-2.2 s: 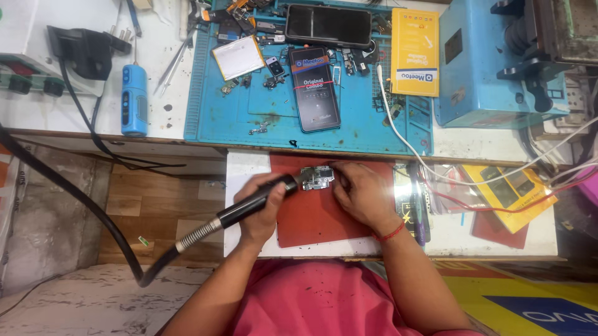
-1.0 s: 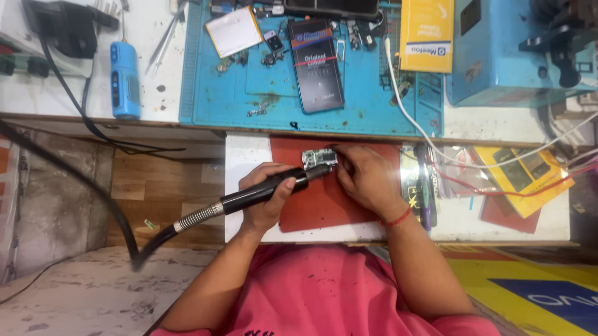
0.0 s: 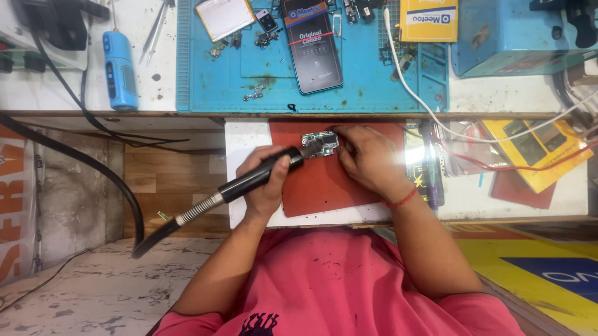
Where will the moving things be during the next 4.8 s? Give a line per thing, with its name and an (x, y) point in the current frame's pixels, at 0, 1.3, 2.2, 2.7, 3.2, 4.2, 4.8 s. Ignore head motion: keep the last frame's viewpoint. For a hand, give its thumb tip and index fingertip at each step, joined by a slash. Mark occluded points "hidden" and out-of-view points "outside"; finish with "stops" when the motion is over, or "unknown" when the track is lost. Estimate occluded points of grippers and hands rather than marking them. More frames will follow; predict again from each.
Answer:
left hand: (286, 159)/(284, 151) (283, 155)/(281, 149) (294, 153)/(289, 145) (298, 154)/(292, 146) (297, 155)/(292, 145) (283, 154)/(283, 147) (294, 159)/(292, 151)
right hand: (339, 148)/(336, 129) (346, 151)/(341, 131) outside outside outside (345, 160)/(346, 131) (342, 161)/(344, 131)

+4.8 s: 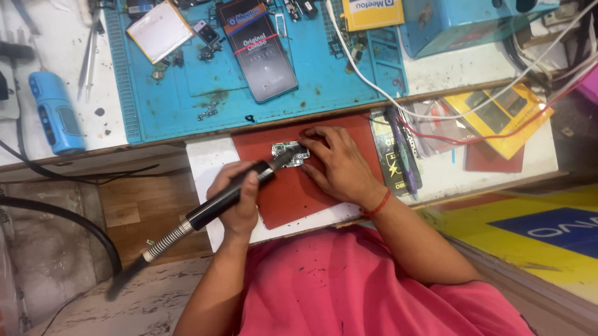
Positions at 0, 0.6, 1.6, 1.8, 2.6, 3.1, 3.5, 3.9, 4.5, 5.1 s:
right hand: (306, 167)/(301, 137) (306, 164)/(302, 136) (309, 159)/(299, 139) (308, 160)/(301, 138) (311, 156)/(303, 135) (311, 157)/(302, 137) (310, 158)/(303, 137) (311, 156)/(303, 137) (310, 155)/(304, 137) (312, 162)/(304, 144)

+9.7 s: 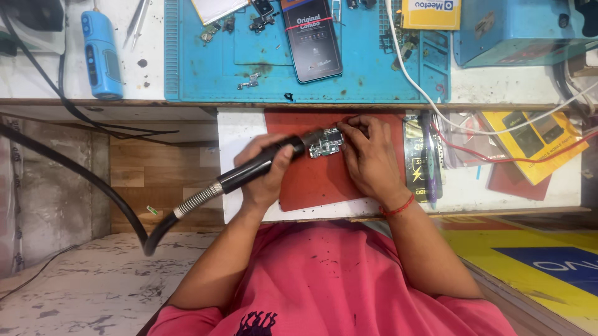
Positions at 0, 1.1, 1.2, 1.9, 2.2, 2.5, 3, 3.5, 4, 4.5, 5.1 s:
black hot air gun with hose: (262, 164) (265, 172) (257, 165) (255, 164) (257, 167) (265, 172) (264, 172) (267, 170) (261, 171) (261, 172) (246, 166)
left hand: (292, 150)/(286, 140) (293, 155)/(289, 148) (284, 148)/(282, 143) (281, 149)/(280, 143) (285, 150)/(281, 143) (291, 154)/(289, 148) (289, 155)/(289, 148) (289, 149)/(288, 143) (283, 151)/(282, 144) (283, 152)/(284, 146) (274, 150)/(275, 152)

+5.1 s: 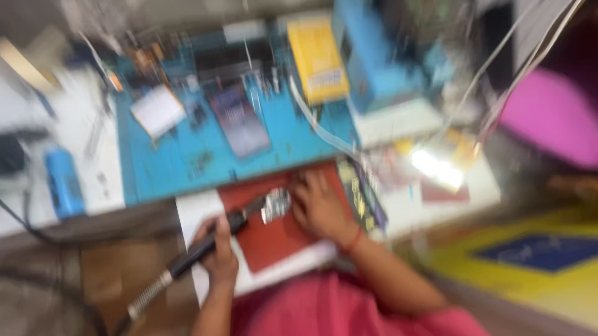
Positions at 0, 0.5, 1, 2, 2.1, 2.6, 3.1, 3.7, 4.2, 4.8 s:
black hot air gun with hose: (207, 245) (212, 243) (218, 249) (223, 246) (217, 247) (219, 250) (222, 249) (212, 246) stops
left hand: (230, 223)/(233, 224) (231, 223)/(235, 221) (239, 227)/(241, 222) (244, 227)/(245, 221) (235, 225)/(237, 219) (236, 227)/(237, 224) (244, 230)/(246, 226) (230, 224)/(235, 222) (232, 224)/(236, 220) (230, 225)/(229, 220)
right hand: (294, 206)/(287, 188) (296, 208)/(287, 192) (297, 210)/(289, 194) (300, 208)/(291, 191) (300, 208)/(291, 189) (514, 159)/(428, 105) (294, 206)/(288, 194) (293, 213)/(285, 194) (292, 212)/(285, 193) (291, 208)/(281, 191)

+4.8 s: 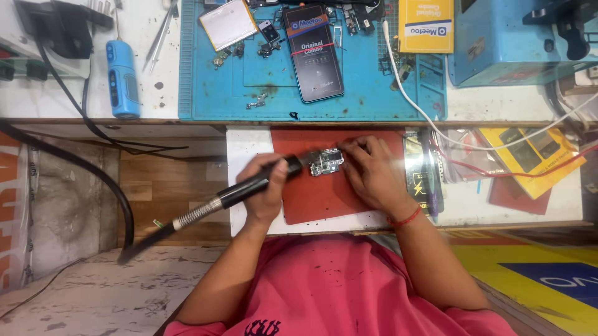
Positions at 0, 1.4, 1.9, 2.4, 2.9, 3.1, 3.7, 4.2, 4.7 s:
left hand: (282, 164)/(280, 159) (295, 168)/(293, 165) (286, 162)/(282, 156) (281, 164)/(281, 159) (287, 164)/(285, 159) (281, 161)/(278, 155) (291, 171)/(292, 165) (285, 165)/(283, 156) (281, 162)/(279, 156)

